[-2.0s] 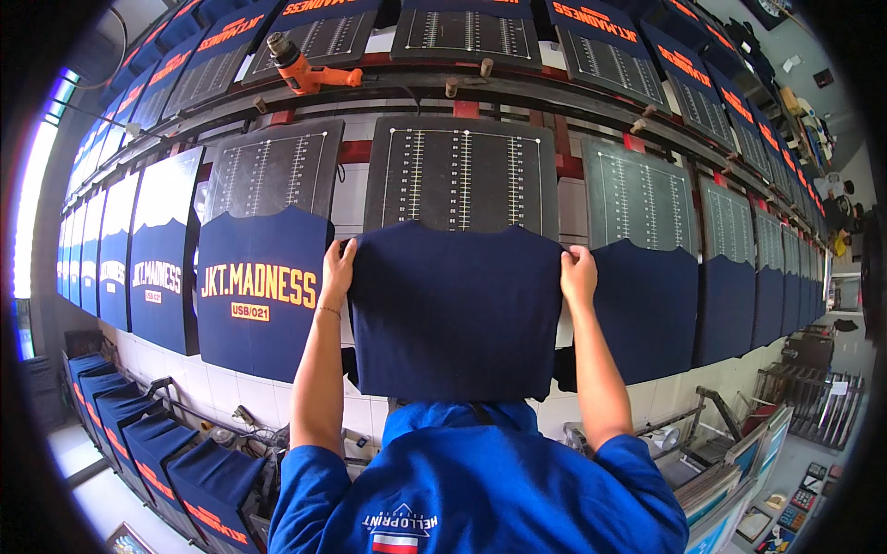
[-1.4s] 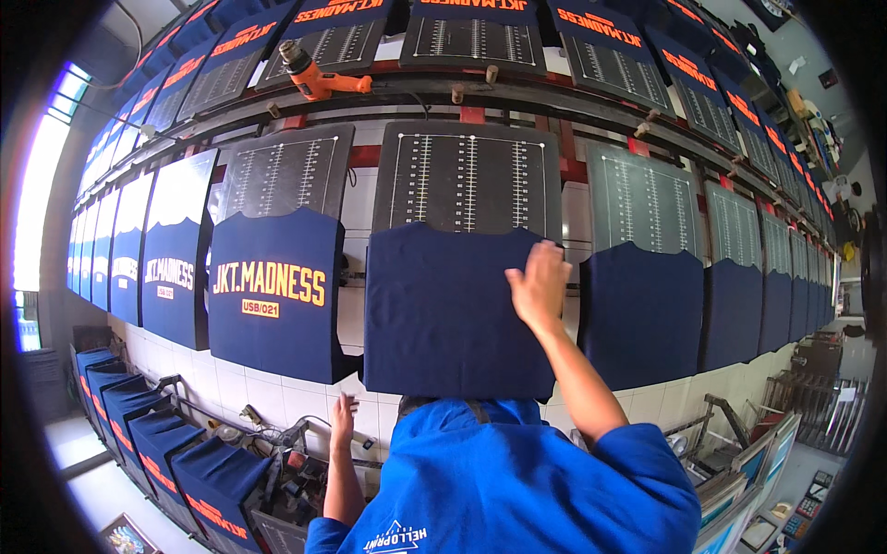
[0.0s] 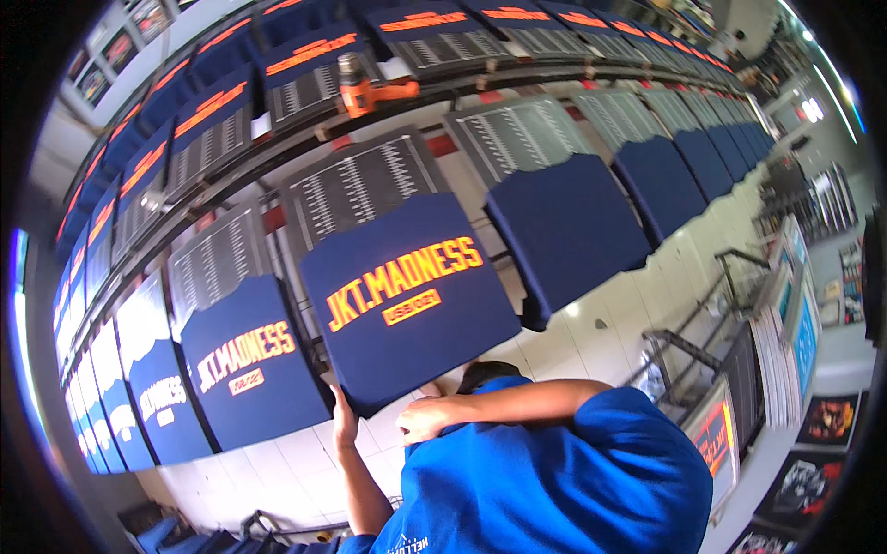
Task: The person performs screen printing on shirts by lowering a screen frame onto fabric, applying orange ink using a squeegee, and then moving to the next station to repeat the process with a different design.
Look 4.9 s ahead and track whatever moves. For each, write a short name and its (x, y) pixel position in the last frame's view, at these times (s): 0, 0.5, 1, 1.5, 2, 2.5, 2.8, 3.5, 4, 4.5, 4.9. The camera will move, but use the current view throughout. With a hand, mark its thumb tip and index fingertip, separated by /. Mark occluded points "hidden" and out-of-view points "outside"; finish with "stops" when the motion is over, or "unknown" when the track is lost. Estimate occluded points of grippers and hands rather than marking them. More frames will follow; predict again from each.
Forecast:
navy shirt panel: (409, 298) (402, 309) (345, 172) (405, 286) (413, 291) (411, 307) (410, 306) (400, 297) (400, 294) stops
left hand: (328, 386)/(352, 380) (421, 376)/(412, 362) (208, 345)/(196, 317) (384, 448)/(364, 427) (341, 399)/(353, 397) (353, 414)/(358, 414) (333, 369)/(347, 362) (287, 286)/(286, 294) (294, 285)/(292, 289) (312, 268)/(302, 265) (351, 262)/(343, 253)
right hand: (406, 446)/(407, 430) (349, 265)/(348, 276) (595, 32)/(569, 21) (541, 277)/(527, 276) (536, 319)/(532, 316) (532, 326)/(531, 326) (514, 292)/(515, 292) (471, 213)/(472, 213) (471, 213)/(476, 215) (451, 216)/(458, 199) (422, 223)/(422, 209)

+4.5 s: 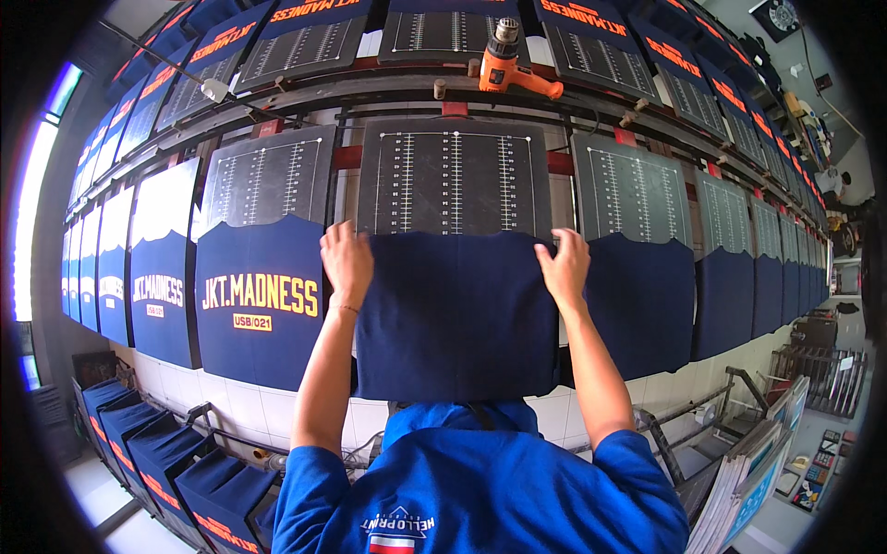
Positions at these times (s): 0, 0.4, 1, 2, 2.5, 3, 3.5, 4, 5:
navy shirt panel: (456, 314) (456, 315) (456, 314) (456, 315) (459, 318) (427, 322) (353, 344) hidden hidden
navy shirt panel: (259, 302) (259, 302) (259, 302) (259, 302) (259, 302) (259, 302) (259, 302) (247, 313) (177, 316)
left hand: (367, 235)/(357, 227) (412, 247)/(407, 233) (341, 296)/(357, 301) (346, 338)/(366, 337) (331, 437)/(343, 444) (229, 395)/(236, 393) (198, 323)/(203, 313) (194, 390)/(211, 394) (122, 399)/(115, 387)
right hand: (538, 247)/(552, 234) (506, 241)/(512, 228) (555, 279)/(546, 284) (472, 286)/(498, 255) (515, 264)/(547, 240) (479, 286)/(503, 257) (259, 384)/(266, 372) (208, 423)/(222, 413) (308, 436)/(304, 373)

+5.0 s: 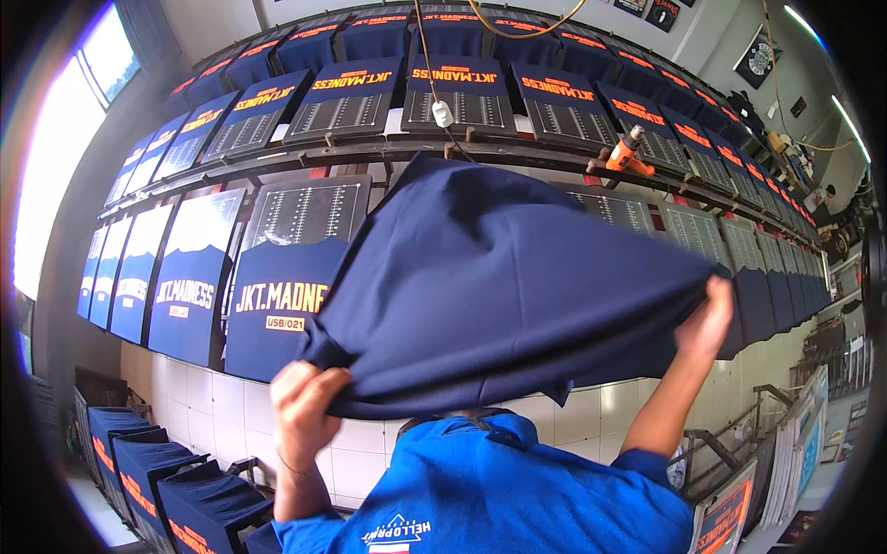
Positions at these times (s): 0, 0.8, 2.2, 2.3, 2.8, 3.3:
navy shirt panel: (485, 284) (456, 299) (460, 339) stops
left hand: (334, 396)/(340, 372) (363, 357)/(386, 358) (377, 291)/(369, 298) (375, 292)/(366, 296) (374, 265)/(367, 265) (408, 259)/(401, 252)
right hand: (712, 278)/(696, 260) (548, 363)/(544, 366) (543, 288)/(540, 294) (541, 290)/(544, 294) (547, 271)/(553, 273) (519, 267)/(532, 252)

